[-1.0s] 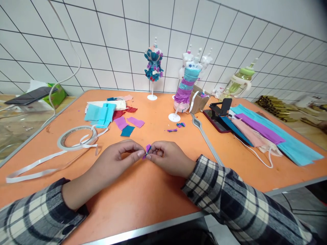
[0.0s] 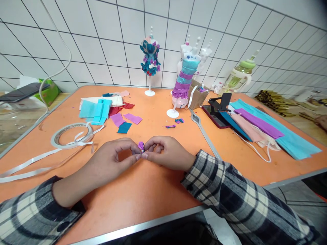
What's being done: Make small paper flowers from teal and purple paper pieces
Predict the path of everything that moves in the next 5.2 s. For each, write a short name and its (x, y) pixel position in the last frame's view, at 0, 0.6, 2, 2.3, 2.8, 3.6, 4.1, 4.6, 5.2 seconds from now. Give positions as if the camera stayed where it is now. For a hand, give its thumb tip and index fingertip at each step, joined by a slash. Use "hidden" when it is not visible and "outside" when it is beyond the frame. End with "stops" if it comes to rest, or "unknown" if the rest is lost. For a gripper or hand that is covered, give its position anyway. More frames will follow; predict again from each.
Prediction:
right hand: (142, 157)/(143, 154) (144, 158)/(146, 157) (147, 152)/(147, 152) (146, 154)/(147, 154) (143, 154)/(145, 153) (144, 152)/(146, 155) (145, 154)/(147, 155) (141, 156)/(145, 152) (144, 156)/(146, 156)

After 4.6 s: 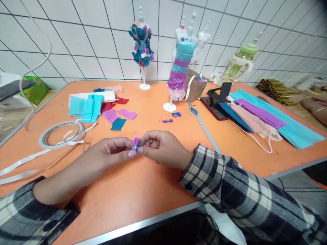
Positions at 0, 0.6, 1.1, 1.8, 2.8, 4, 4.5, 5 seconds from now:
purple and teal paper flower: (136, 146) (140, 148) (142, 151) (139, 146) (139, 148) (139, 147) (161, 124) (165, 125)
teal paper piece: (118, 124) (118, 124) (118, 124) (118, 124) (118, 124) (118, 124) (118, 123) (139, 146)
left hand: (138, 154)/(136, 154) (138, 153)/(139, 154) (140, 155)/(140, 156) (137, 153)/(136, 153) (137, 149)/(135, 151) (137, 149)/(134, 151) (115, 132)/(121, 125) (128, 153)/(142, 154)
right hand: (135, 154)/(140, 149) (139, 153)/(141, 154) (141, 155)/(145, 156) (139, 147)/(142, 147) (137, 148)/(138, 145) (140, 144)/(140, 142) (165, 124)/(165, 124) (160, 128)/(156, 128)

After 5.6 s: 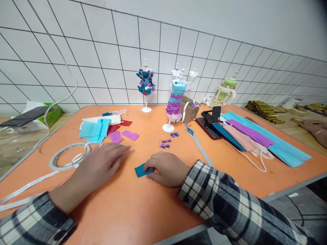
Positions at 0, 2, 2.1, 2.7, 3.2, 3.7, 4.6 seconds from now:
purple and teal paper flower: (165, 146) (165, 146) (160, 146) (158, 145) (144, 158) (143, 161) (142, 162)
teal paper piece: (143, 170) (147, 150) stops
right hand: (148, 176)/(145, 173) (151, 161)/(147, 162) (160, 149)/(155, 148) (161, 148)/(160, 150) (143, 161)/(145, 164) (146, 163)/(147, 162) (144, 163)/(148, 164)

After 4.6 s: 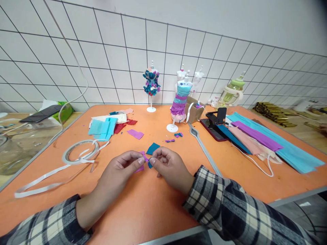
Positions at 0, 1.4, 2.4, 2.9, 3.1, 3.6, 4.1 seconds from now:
purple and teal paper flower: (147, 160) (203, 110) (199, 105) stops
white tape roll with trailing strip: (81, 152) (81, 152) hidden hidden (84, 145) (131, 146) (135, 152)
left hand: (147, 160)/(146, 161) (137, 153)/(141, 157) (110, 140)/(105, 147) unknown
right hand: (149, 161)/(152, 162) (197, 108)/(193, 106) (159, 149)/(152, 148) (147, 165)/(142, 157) (149, 161)/(143, 156) (158, 152)/(151, 144) (150, 160)/(146, 156)

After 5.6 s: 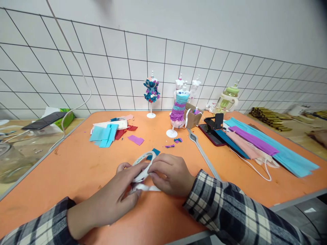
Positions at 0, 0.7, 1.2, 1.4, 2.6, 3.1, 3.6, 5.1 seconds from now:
teal paper piece: (155, 152) (155, 152) (155, 152) (155, 152) (155, 152) (155, 152) (155, 152) (146, 159)
purple paper piece: (139, 175) (139, 175) (139, 175) (139, 175) (139, 175) (139, 175) (132, 175) (153, 183)
white tape roll with trailing strip: (144, 166) (138, 158) (142, 163) (137, 154) hidden (58, 153) stops
left hand: (143, 185)/(153, 166) (139, 171)/(148, 165) (141, 173)/(151, 162) (139, 171)/(149, 163) unknown
right hand: (150, 173)/(147, 175) (154, 162)/(162, 171) (153, 167)/(147, 171) (155, 166)/(152, 171) (169, 156)/(169, 159) (171, 156)/(168, 157) (172, 157)/(164, 152) (157, 163)/(148, 161)

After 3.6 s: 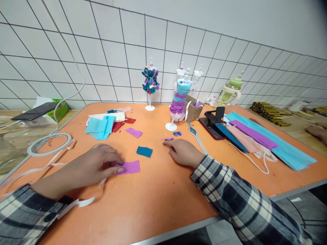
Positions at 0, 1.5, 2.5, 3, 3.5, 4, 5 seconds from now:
teal paper piece: (144, 152) (144, 151) (152, 136) (151, 139) stops
purple paper piece: (129, 167) (151, 176) (148, 163) (148, 162) (146, 159) (146, 161) (150, 161)
left hand: (121, 169)/(122, 167) (137, 182)/(143, 186) (148, 172)/(152, 173) (146, 173)/(146, 175) (144, 172)/(147, 176) (144, 171)/(146, 174) (146, 169)/(146, 170)
right hand: (171, 151)/(163, 145) (155, 156)/(146, 154) (154, 135)/(151, 135) (155, 146)/(151, 145) (150, 171)/(152, 173) (151, 168)/(151, 169) (149, 168)/(150, 169)

